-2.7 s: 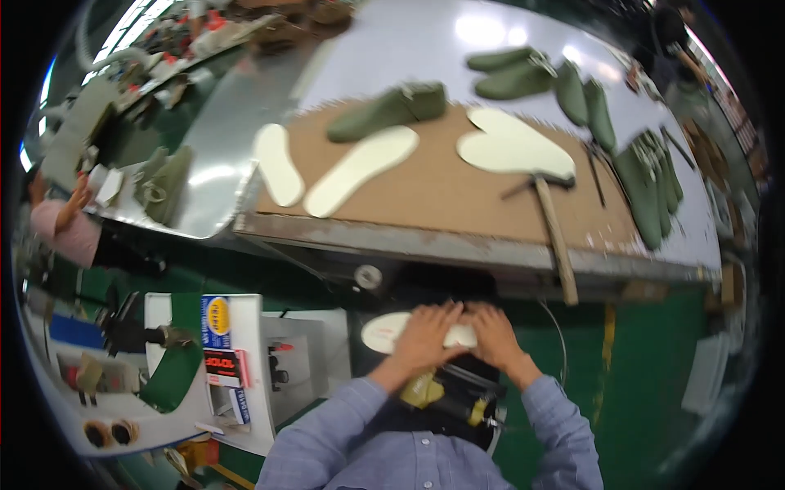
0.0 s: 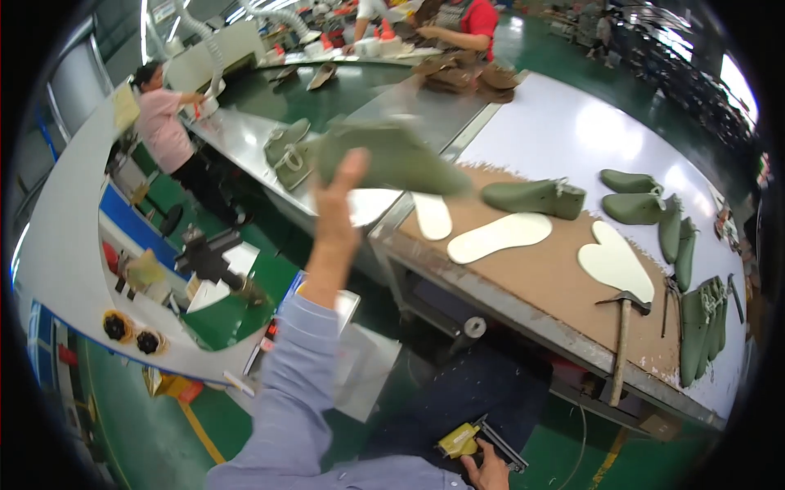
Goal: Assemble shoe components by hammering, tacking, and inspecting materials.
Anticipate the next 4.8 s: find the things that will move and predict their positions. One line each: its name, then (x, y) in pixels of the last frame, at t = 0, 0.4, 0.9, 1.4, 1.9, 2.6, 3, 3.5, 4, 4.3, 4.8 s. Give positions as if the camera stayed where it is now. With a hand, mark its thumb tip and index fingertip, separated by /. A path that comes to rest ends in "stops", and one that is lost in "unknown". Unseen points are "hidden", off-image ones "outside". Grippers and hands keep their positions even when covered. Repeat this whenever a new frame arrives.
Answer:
green shoe last: (386, 159) (318, 167) stops
green shoe last: (534, 197) (534, 197) (534, 197) (528, 196) (534, 210) (541, 250) (500, 348) (471, 404) stops
white insole: (613, 272) (613, 272) (613, 272) (598, 268) (655, 214) (546, 213) (504, 380) (473, 394) (480, 396) stops
yellow pneumatic staple gun: (472, 443) (460, 445) (471, 442) (471, 442) (471, 442) (471, 442) (471, 442) (471, 442) (462, 450) (513, 461) (508, 438)
left hand: (359, 168)/(364, 161) (364, 185)/(354, 164) (472, 223)/(484, 198) (533, 215)/(529, 185) (523, 235)/(539, 216) (525, 282)/(552, 276) (520, 466)/(553, 456) (490, 425)/(510, 384) (488, 420)/(509, 389) (490, 418)/(510, 387) (485, 421)/(515, 391)
right hand: (466, 458)/(480, 439) (456, 456)/(469, 442) (608, 322)/(621, 306) (603, 291)/(623, 275) (638, 245)/(642, 243) (558, 259)/(535, 263) (528, 398)/(529, 375) (505, 415)/(524, 398) (441, 465)/(460, 441) (512, 476)/(497, 461) (485, 463)/(511, 437)

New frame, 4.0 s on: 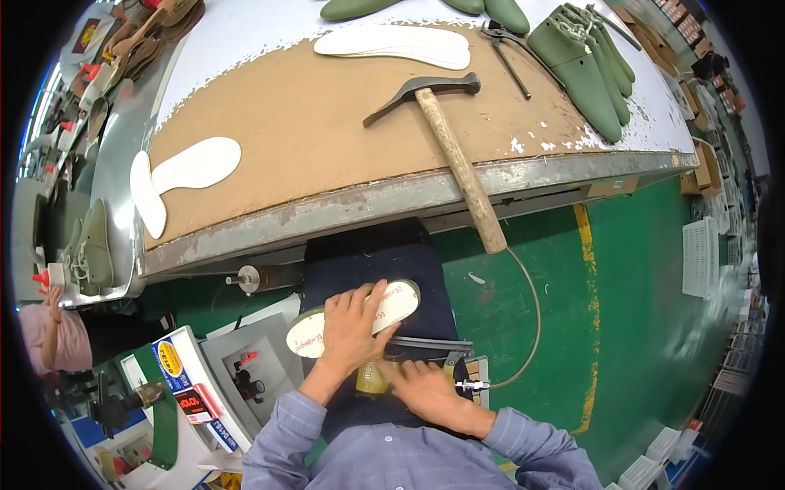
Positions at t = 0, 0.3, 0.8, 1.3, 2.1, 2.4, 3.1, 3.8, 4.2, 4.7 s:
green shoe last: (358, 328) (356, 326) (358, 328) (364, 323) (361, 314) (364, 313) (353, 280) (103, 247) stops
white insole: (353, 318) (352, 318) (353, 319) (354, 314) (343, 315) (345, 316) (307, 309) hidden hidden hidden
white insole: (147, 194) (147, 194) (147, 194) (147, 194) (147, 194) (147, 194) (147, 194) (147, 194) (133, 191) (134, 123)
yellow pneumatic staple gun: (395, 375) (442, 370) (416, 348) (402, 345) (366, 354) (366, 355) (412, 358) (399, 357) (375, 370) (394, 367)
left hand: (395, 325)/(383, 283) (394, 322)/(382, 281) (394, 327)/(390, 281) (352, 343)/(315, 301) (345, 341)/(318, 301) (347, 341)/(321, 300) (369, 324)/(316, 253) (114, 239)/(96, 248) (161, 211)/(137, 207) (174, 193)/(155, 168)
right hand: (397, 395)/(390, 362) (456, 388)/(440, 361) (416, 387)/(430, 331) (412, 374)/(416, 331) (378, 389)/(373, 340) (380, 389)/(369, 340) (411, 391)/(413, 348) (400, 377)/(398, 353) (365, 367)/(360, 336) (336, 314)/(342, 252)

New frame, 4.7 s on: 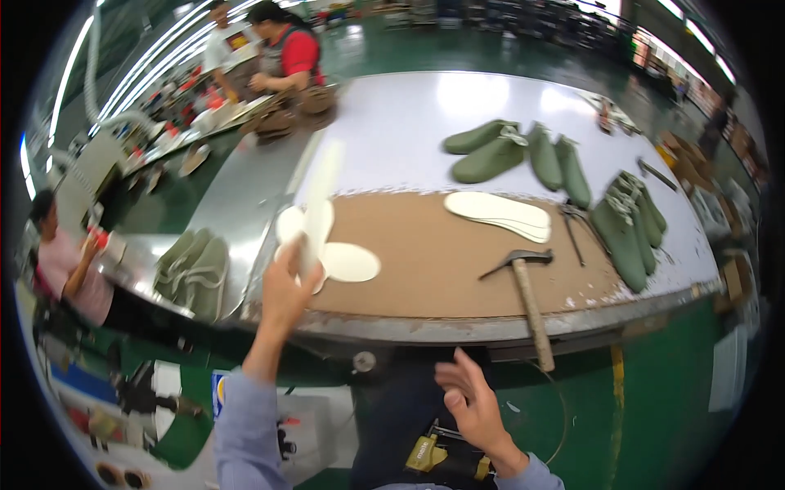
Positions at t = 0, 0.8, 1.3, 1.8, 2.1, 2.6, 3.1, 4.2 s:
green shoe last: (489, 158) (497, 154) (469, 201) (437, 389) (412, 417) (424, 406) (418, 406) (409, 403)
white insole: (319, 208) (626, 339) (619, 314) (447, 349) (418, 401) (431, 393) (427, 394) (401, 369)
yellow pneumatic staple gun: (442, 456) (442, 456) (442, 456) (442, 456) (442, 456) (443, 453) (437, 455) (459, 456)
left hand: (332, 277)/(312, 246) (492, 186)/(469, 149) (442, 224)/(442, 181) (407, 390)/(439, 373) (463, 418)/(458, 374) (464, 409)/(461, 377) (455, 416)/(455, 377) (410, 390)/(431, 372)
right hand: (442, 396)/(453, 358) (583, 378)/(583, 368) (593, 363)/(583, 351) (462, 415)/(452, 376) (454, 407)/(443, 391) (437, 463)/(442, 448) (430, 474)/(431, 447) (455, 475)/(459, 453)

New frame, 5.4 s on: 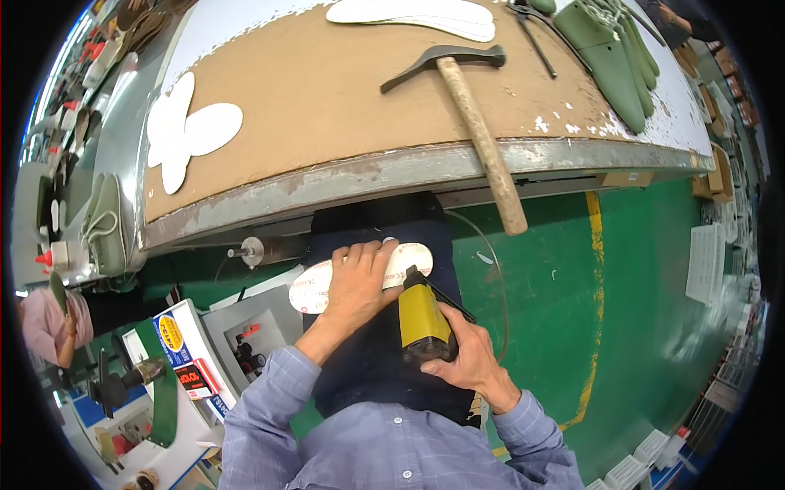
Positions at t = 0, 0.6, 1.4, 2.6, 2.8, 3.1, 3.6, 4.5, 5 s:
green shoe last: (94, 220) (94, 220) (94, 220) (92, 212) (77, 243) hidden hidden hidden hidden
green shoe last: (108, 225) (108, 225) (108, 225) (111, 206) (88, 239) (81, 241) stops
green shoe last: (362, 289) (370, 281) (403, 273) (118, 207) stops
green shoe last: outside outside outside outside outside outside outside outside (307, 85)
white insole: (361, 277) (365, 271) (390, 264) hidden hidden hidden hidden hidden hidden
white insole: (411, 13) (411, 13) (411, 13) (411, 13) (411, 13) (411, 13) (404, 25) outside (481, 80)
yellow pneumatic staple gun: (424, 321) (356, 324) (403, 337) (402, 326) (398, 331) (392, 338) stops
left hand: (400, 287)/(393, 241) (344, 310)/(323, 268) (433, 265)/(438, 209) (107, 224)/(98, 239) (92, 249)/(80, 258) (77, 187)/(65, 180) outside (343, 4)/outside (307, 137)/(292, 89)
right hand: (415, 369)/(438, 301) (371, 361)/(382, 307) (410, 363)/(419, 321) (413, 345)/(419, 328) (410, 345)/(417, 333) (414, 245)/(412, 217) (456, 45)/(461, 14) (502, 42)/(509, 21) (525, 117)/(482, 111)

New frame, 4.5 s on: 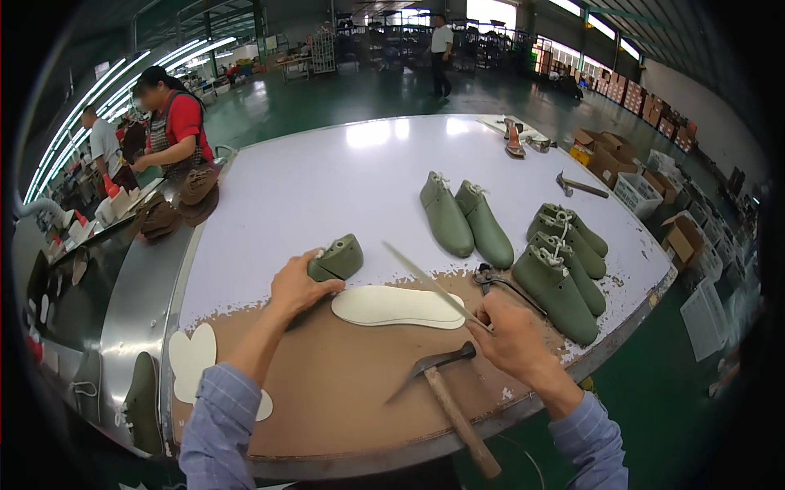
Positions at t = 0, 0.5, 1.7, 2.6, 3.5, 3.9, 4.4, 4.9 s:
green shoe last: (329, 265) (335, 417) outside outside outside outside outside outside
white insole: (437, 285) (457, 394) outside outside outside outside outside (398, 485)
left hand: (341, 284)/(317, 254) (340, 439)/(320, 397) outside/(401, 481) outside/(403, 483) outside outside outside (424, 489)/(416, 456)
right hand: (472, 329)/(477, 307) (489, 414)/(460, 404) outside outside outside outside outside outside

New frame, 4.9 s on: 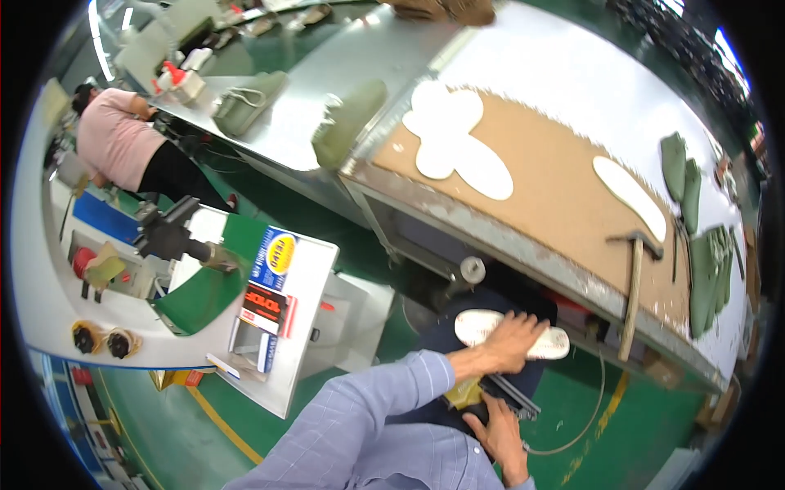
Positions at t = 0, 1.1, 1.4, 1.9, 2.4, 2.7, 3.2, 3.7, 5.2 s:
green shoe last: (347, 124) (347, 124) (355, 111) (270, 92) stops
green shoe last: (510, 344) (391, 129) (404, 133) (300, 103) stops
green shoe last: (700, 285) (700, 285) (700, 285) (700, 285) (700, 285) (685, 282) (635, 228) (646, 256) (573, 280)
green shoe last: (714, 277) (714, 277) (714, 277) (714, 277) (714, 277) (705, 289) (669, 229) (676, 238) (692, 294)
white insole: (448, 134) (448, 134) (448, 134) (448, 134) (446, 117) (447, 102) (657, 273) (579, 146) (553, 267)
yellow pneumatic staple gun: (476, 393) (472, 389) (475, 391) (476, 398) (506, 397) hidden hidden hidden hidden
left hand: (519, 356)/(544, 319) (370, 153)/(350, 145) (374, 149)/(346, 133) (362, 106)/(342, 89) (417, 138)/(409, 101) (404, 144)/(385, 97) (606, 302)/(634, 247) (540, 196)/(522, 135) (538, 294)/(542, 279)
right hand: (466, 418)/(485, 395) (476, 405)/(485, 392) (475, 408)/(484, 395) (471, 408)/(480, 397) (686, 309)/(695, 304) (692, 262)/(710, 266) (648, 207)/(666, 203) (649, 208)/(655, 199) (575, 343)/(591, 309)

